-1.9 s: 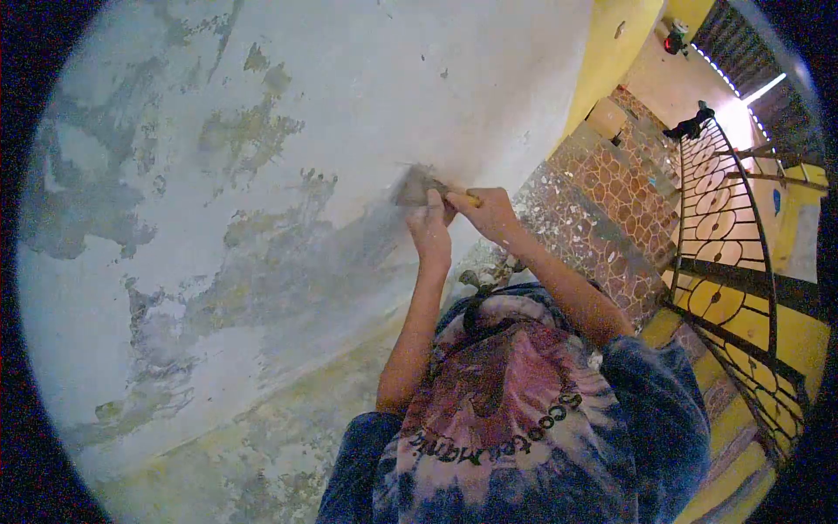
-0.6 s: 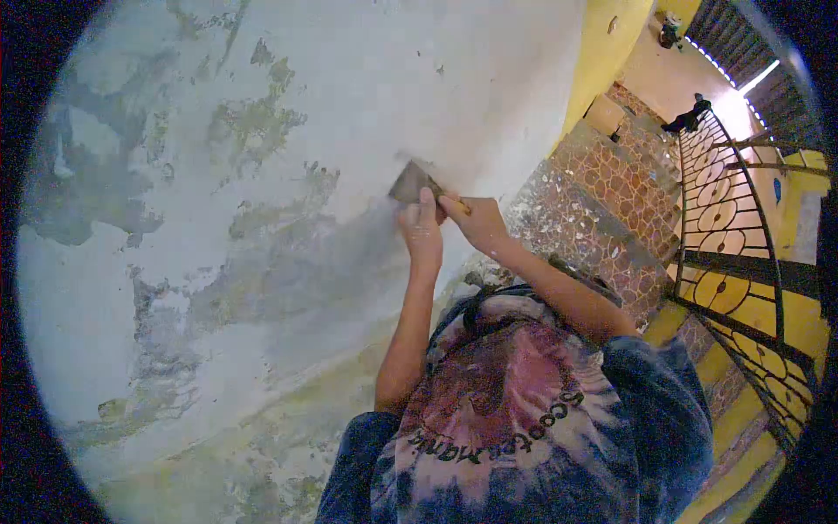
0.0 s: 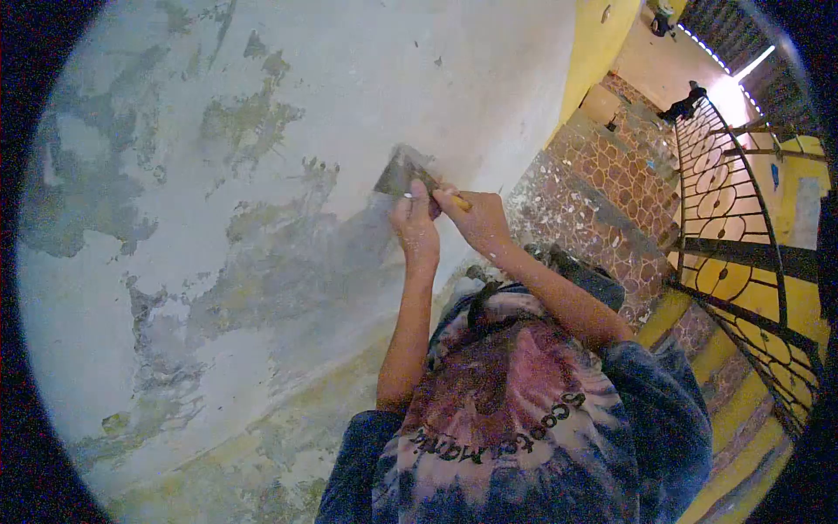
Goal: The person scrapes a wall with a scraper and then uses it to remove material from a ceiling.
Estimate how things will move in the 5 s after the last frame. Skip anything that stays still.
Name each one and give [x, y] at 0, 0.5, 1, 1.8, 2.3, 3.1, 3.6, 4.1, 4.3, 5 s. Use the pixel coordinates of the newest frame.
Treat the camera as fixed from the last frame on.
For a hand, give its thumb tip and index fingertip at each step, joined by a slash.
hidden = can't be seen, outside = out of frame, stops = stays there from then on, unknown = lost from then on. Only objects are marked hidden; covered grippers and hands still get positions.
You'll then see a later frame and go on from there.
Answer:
metal scraper with wooden handle: [414, 181] [420, 182] [425, 192] [416, 186] [413, 191] [419, 195] [416, 196] [412, 194] [410, 192] [413, 199]
left hand: [415, 180]/[435, 187] [414, 183]/[437, 189] [427, 192]/[443, 199] [415, 187]/[435, 195] [417, 194]/[439, 199] [420, 197]/[445, 200] [420, 200]/[442, 203] [416, 196]/[438, 202] [410, 193]/[432, 200] [412, 200]/[431, 206]
right hand: [439, 198]/[441, 198] [439, 199]/[440, 197] [445, 208]/[445, 204] [436, 206]/[446, 216] [437, 213]/[441, 211] [448, 218]/[457, 224] [445, 221]/[456, 234] [439, 217]/[445, 214] [431, 210]/[438, 208] [431, 219]/[442, 225]

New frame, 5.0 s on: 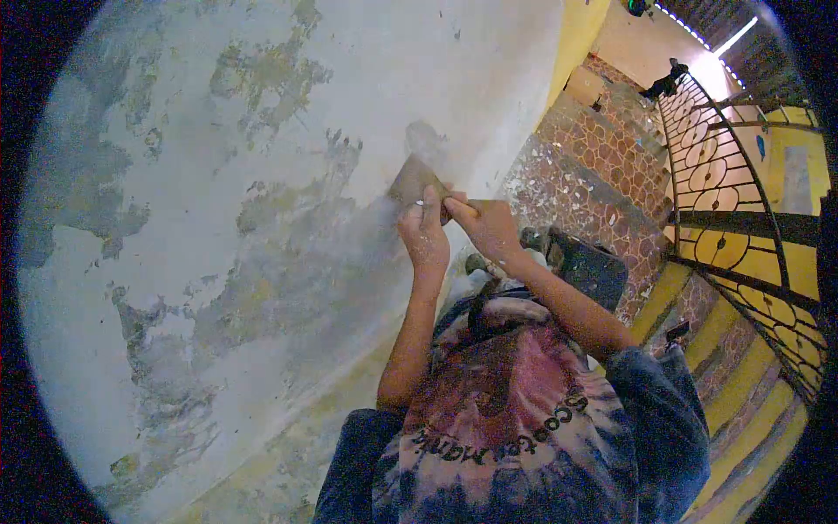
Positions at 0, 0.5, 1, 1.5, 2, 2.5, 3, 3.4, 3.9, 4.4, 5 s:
metal scraper with wooden handle: [426, 185] [408, 178] [421, 198] [411, 202] [415, 199] [410, 192] [410, 191] [415, 192] [417, 192] [447, 216] [499, 213]
left hand: [428, 185]/[445, 191] [418, 188]/[440, 190] [428, 201]/[447, 205] [417, 206]/[437, 212] [418, 200]/[440, 208] [417, 204]/[441, 206] [413, 204]/[438, 208] [421, 208]/[441, 211] [419, 199]/[441, 204] [449, 214]/[462, 212] [479, 226]/[484, 225]
right hand: [447, 204]/[455, 211] [445, 201]/[445, 203] [449, 222]/[455, 233] [436, 229]/[441, 238] [436, 221]/[442, 230] [436, 220]/[445, 232] [434, 221]/[445, 235] [438, 223]/[448, 251] [437, 218]/[448, 250] [474, 236]/[481, 226] [505, 236]/[509, 228]

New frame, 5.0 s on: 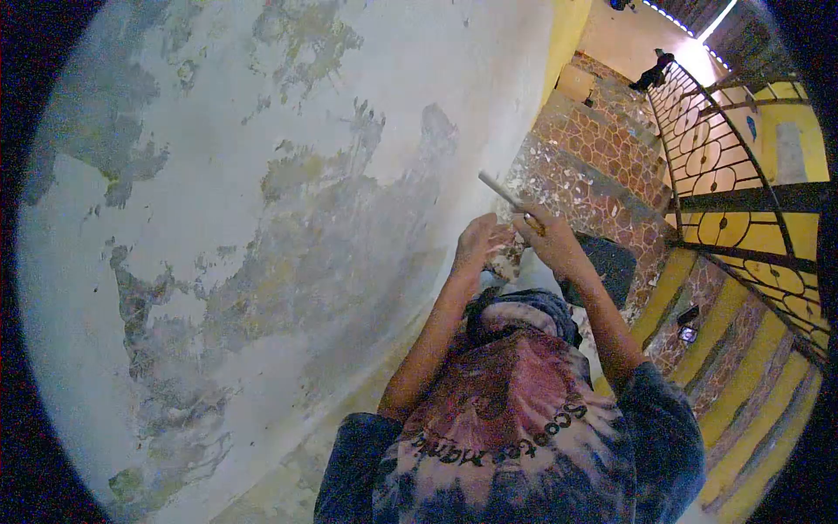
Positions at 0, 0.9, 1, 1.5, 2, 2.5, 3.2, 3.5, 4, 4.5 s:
metal scraper with wooden handle: [512, 202] [426, 191] [435, 191] [440, 183] [439, 182] [446, 194] [473, 166] [462, 166] [455, 151] [449, 142]
left hand: [493, 216]/[496, 216] [434, 191]/[453, 189] [439, 189]/[457, 189] [446, 182]/[469, 182] [444, 180]/[467, 180] [455, 190]/[470, 187] [483, 167]/[495, 164] [472, 167]/[483, 167] [465, 151]/[474, 156] [460, 144]/[474, 149]
right hand: [520, 223]/[523, 216] [451, 208]/[448, 207] [453, 207]/[450, 207] [467, 199]/[465, 201] [464, 201]/[461, 195] [477, 220]/[478, 224] [498, 182]/[502, 202] [484, 176]/[491, 202] [472, 163]/[474, 183] [470, 153]/[475, 173]

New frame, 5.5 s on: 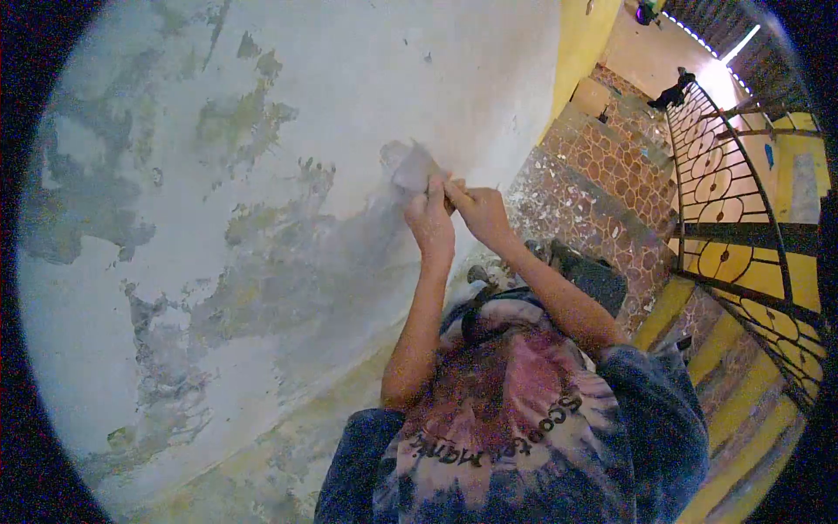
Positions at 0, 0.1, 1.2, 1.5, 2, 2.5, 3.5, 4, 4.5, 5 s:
metal scraper with wooden handle: [427, 174] [422, 171] [413, 167] [408, 166] [415, 177] [419, 168] [452, 133] [466, 157] [462, 136] [452, 133]
left hand: [434, 175]/[450, 178] [431, 174]/[448, 177] [419, 172]/[436, 176] [417, 173]/[433, 182] [419, 176]/[439, 188] [430, 168]/[450, 178] [444, 132]/[467, 128] [449, 155]/[472, 148] [457, 139]/[458, 131] [478, 110]/[418, 143]
right hand: [447, 188]/[455, 203] [444, 186]/[453, 200] [434, 184]/[441, 203] [431, 185]/[430, 196] [434, 195]/[434, 199] [446, 179]/[453, 188] [474, 130]/[501, 126] [503, 170]/[518, 166] [502, 131]/[514, 147] [490, 127]/[484, 140]

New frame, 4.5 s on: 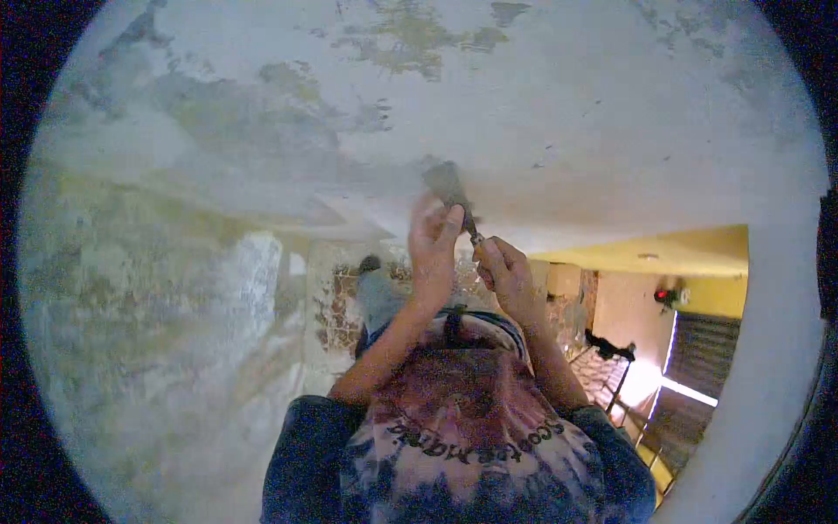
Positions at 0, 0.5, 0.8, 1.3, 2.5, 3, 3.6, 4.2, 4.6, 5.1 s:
metal scraper with wooden handle: [462, 210] [459, 205] [458, 202] [452, 193] [455, 192] [452, 193] [439, 200] [454, 189] stops
left hand: [456, 210]/[465, 204] [492, 223]/[434, 181] [481, 224]/[433, 184] [470, 220]/[424, 176] [479, 220]/[423, 170] [478, 224]/[424, 174] [473, 225]/[418, 176] [484, 223]/[428, 170] [478, 221]/[422, 168] [475, 222]/[416, 167]
right hand: [484, 244]/[476, 258] [482, 234]/[468, 232] [481, 233]/[470, 228] [482, 231]/[470, 224] [479, 228]/[471, 219] [477, 231]/[471, 223] [474, 230]/[467, 218] [483, 226]/[476, 214] stops

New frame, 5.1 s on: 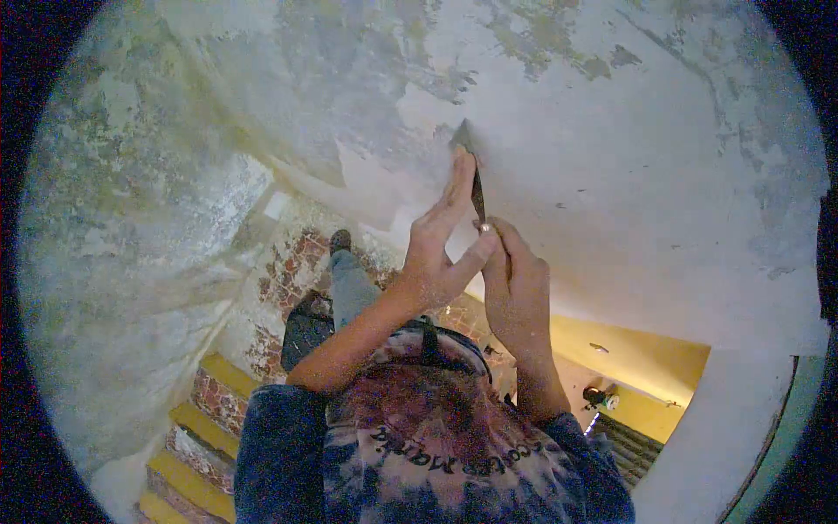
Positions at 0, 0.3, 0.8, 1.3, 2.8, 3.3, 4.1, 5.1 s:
metal scraper with wooden handle: [477, 191] [461, 173] [459, 179] [489, 197] [478, 191] [457, 180] stops
left hand: [485, 228]/[457, 156] [482, 218]/[452, 145] [481, 224]/[453, 156] [503, 249]/[479, 172] [492, 231]/[460, 155] [479, 221]/[444, 149] [478, 223]/[439, 147] [472, 219]/[441, 143]
right hand: [485, 237]/[483, 220] [473, 225]/[475, 209] [474, 234]/[472, 219] [503, 247]/[501, 231] [486, 236]/[487, 216] [471, 230]/[474, 209] [471, 228]/[472, 200] [471, 223]/[474, 195]

